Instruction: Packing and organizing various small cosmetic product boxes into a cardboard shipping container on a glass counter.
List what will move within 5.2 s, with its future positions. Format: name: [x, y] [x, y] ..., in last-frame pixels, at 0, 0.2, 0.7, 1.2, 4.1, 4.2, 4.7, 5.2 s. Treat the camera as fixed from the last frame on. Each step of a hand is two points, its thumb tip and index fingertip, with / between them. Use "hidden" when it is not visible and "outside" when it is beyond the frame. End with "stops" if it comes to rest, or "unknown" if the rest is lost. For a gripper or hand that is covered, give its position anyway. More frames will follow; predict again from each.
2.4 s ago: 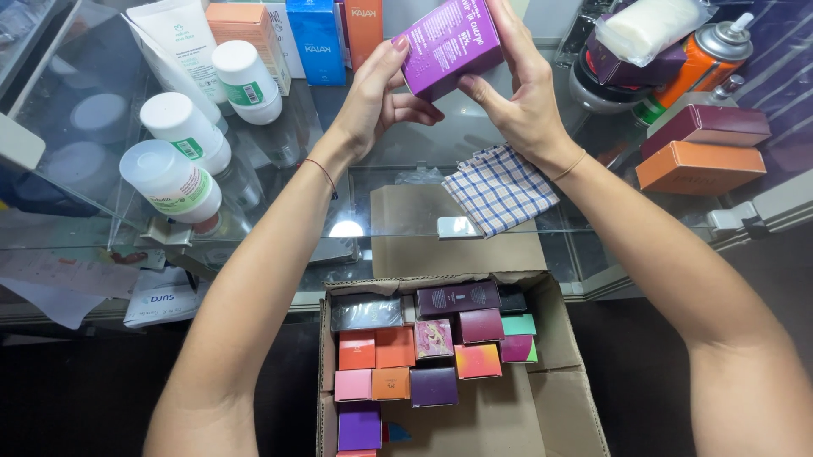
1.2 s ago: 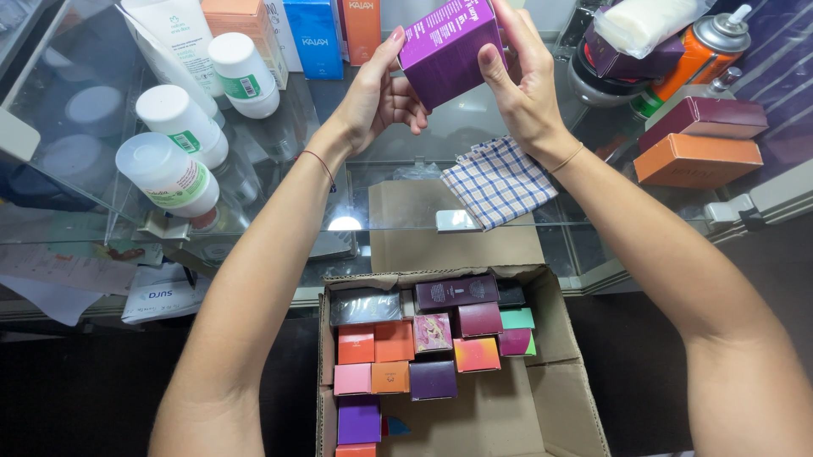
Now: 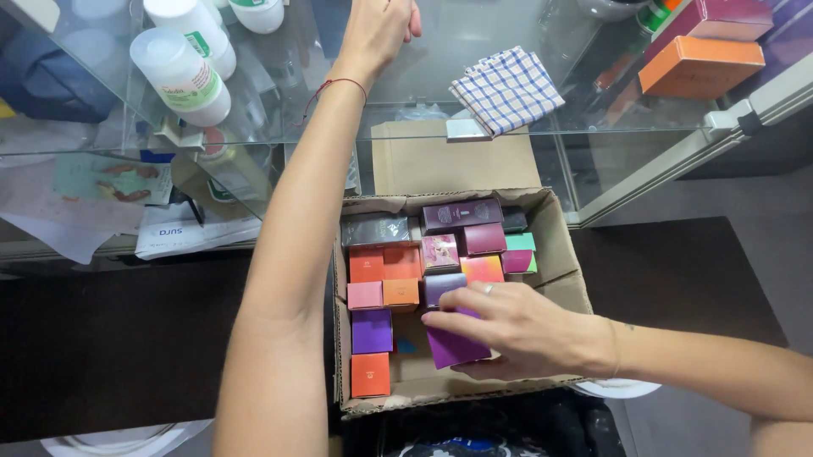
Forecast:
magenta-purple cosmetic box: [455, 340] [435, 355] [401, 340] [397, 335] [414, 332] stops
left hand: [401, 11]/[410, 38] [403, 16]/[411, 40] [403, 22]/[411, 41] outside/[431, 9] outside outside [475, 29]/outside [469, 19]/outside
right hand: [455, 369]/[429, 316] [430, 385]/[412, 330] [411, 351]/[405, 329] [402, 361]/[408, 331] outside outside outside outside

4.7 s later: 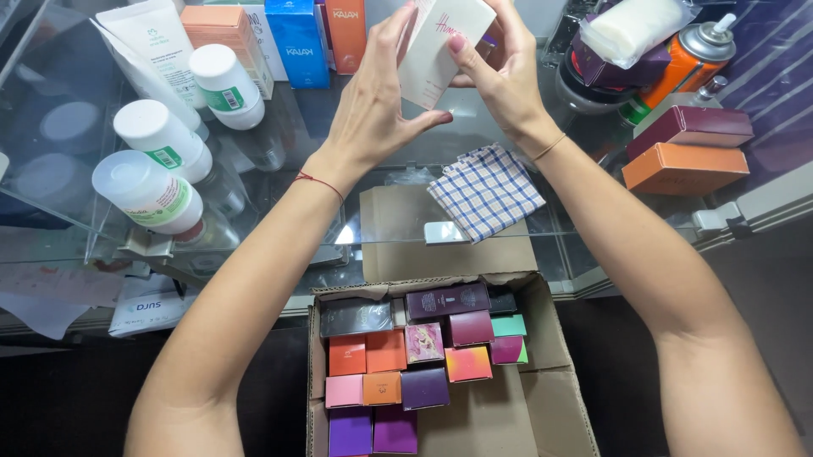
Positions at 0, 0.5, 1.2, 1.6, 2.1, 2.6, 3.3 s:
white Humor perfume box: [445, 48] [442, 49] [444, 47] [440, 57] [439, 56] [455, 93] [512, 392]
left hand: [456, 117]/[410, 11] [450, 109]/[410, 26] [411, 60]/[418, 54] [396, 41]/[436, 71] [394, 39]/[436, 74] [368, 42]/[436, 86] [372, 50]/[423, 93]
right hand: [450, 40]/[459, 6] [472, 20]/outside [476, 22]/[462, 16] [485, 23]/[459, 22] [506, 15]/[456, 10] [461, 77]/[482, 34] [526, 405]/[524, 376]

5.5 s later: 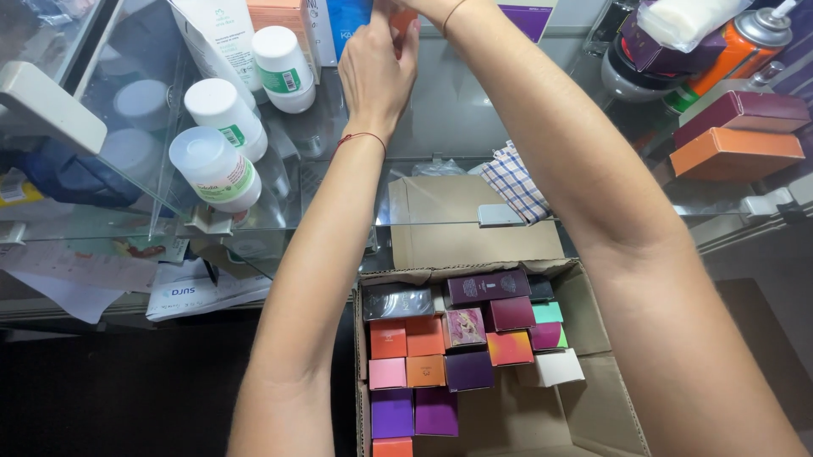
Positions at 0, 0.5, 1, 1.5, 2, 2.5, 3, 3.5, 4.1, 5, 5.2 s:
violet Tododia box: hidden hidden [488, 38] [487, 41] [487, 40] [477, 28] [478, 38] [484, 46] [483, 47] [510, 209] [516, 247]
left hand: [413, 24]/[395, 15] [422, 25]/[405, 24] [492, 91]/[447, 5] [477, 91]/[459, 12] [479, 88]/[459, 15] [466, 55]/[446, 23] [450, 35]/[460, 49] [441, 22]/[458, 74] [437, 20]/[459, 80] [422, 47]/[448, 82] [431, 63]/[446, 90]

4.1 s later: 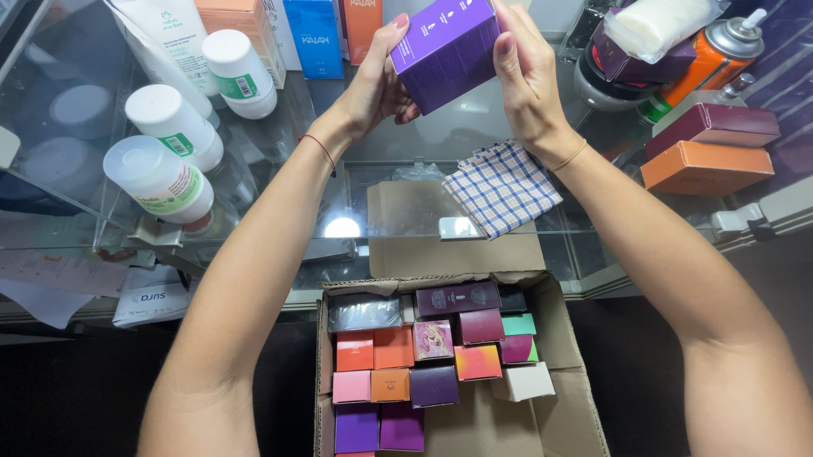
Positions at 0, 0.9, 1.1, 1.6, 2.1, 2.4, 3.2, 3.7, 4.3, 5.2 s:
violet Tododia box: [447, 53] [466, 227] [471, 266] [358, 427] [351, 433] [351, 441] stops
blue Kaiak box: [315, 37] [315, 37] [315, 37] [315, 37] [315, 37] [315, 37] [336, 29] [348, 24] [441, 61] [449, 59]
left hand: [397, 24]/[428, 86] [389, 51]/[418, 88] [399, 68]/[417, 96] [393, 73]/[409, 114] [396, 52]/[410, 119] [409, 53]/[397, 75] [371, 21]/[333, 14] [362, 39]/[338, 2] [446, 58]/[417, 30] [459, 115]/[433, 32]

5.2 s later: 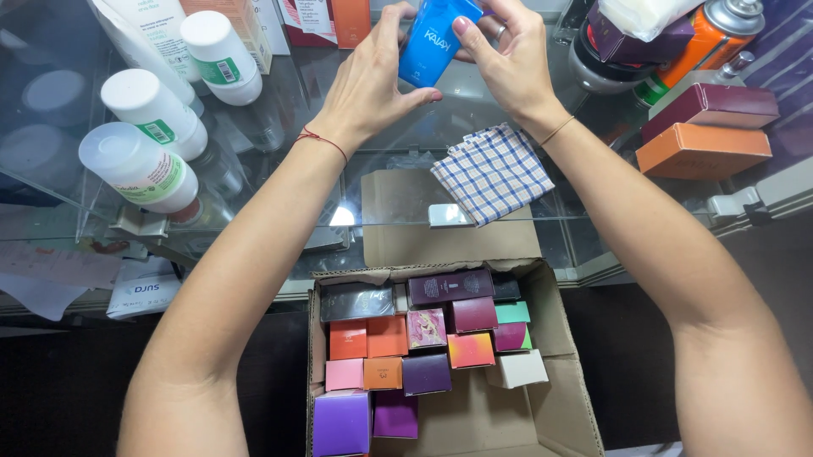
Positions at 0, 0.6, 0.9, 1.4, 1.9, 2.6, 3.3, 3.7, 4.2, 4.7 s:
blue Kaiak box: [436, 41] [430, 30] [434, 32] [430, 41] [441, 47] [443, 46] [558, 111] [575, 316] [533, 310] [365, 353]
left hand: [448, 99]/[419, 13] [434, 66]/[411, 24] [419, 40]/[431, 24] [402, 25]/[419, 59] [433, 73]/[434, 57] [430, 64]/[432, 49] [408, 35]/[413, 75] [416, 55]/[404, 89] stops
right hand: [458, 30]/outside [457, 20]/outside [465, 21]/outside [469, 27]/outside [475, 13]/outside [488, 6]/outside [564, 95]/[614, 27] [559, 312]/[571, 275] [520, 304]/[527, 266] [398, 345]/[378, 355]

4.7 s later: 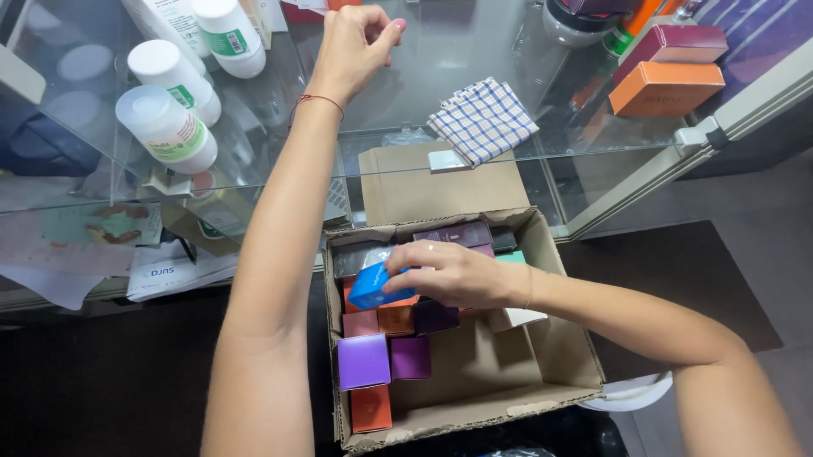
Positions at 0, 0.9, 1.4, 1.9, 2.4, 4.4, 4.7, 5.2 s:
blue Kaiak box: [379, 284] [360, 289] [360, 286] [361, 287] [362, 286] [373, 291] stops
orange Kaiak box: [344, 4] [344, 4] [344, 4] [344, 4] [344, 4] outside outside [435, 11]
left hand: [401, 22]/[391, 53] [401, 22]/[392, 51] [402, 20]/[394, 51] [402, 19]/[395, 52] [403, 19]/[395, 52] outside [421, 54]/outside [422, 74]/[403, 18]
right hand: [408, 277]/[391, 288] [386, 294]/[395, 296] [389, 287]/[370, 287] [401, 296]/[371, 296] [410, 296]/[379, 294] outside outside outside

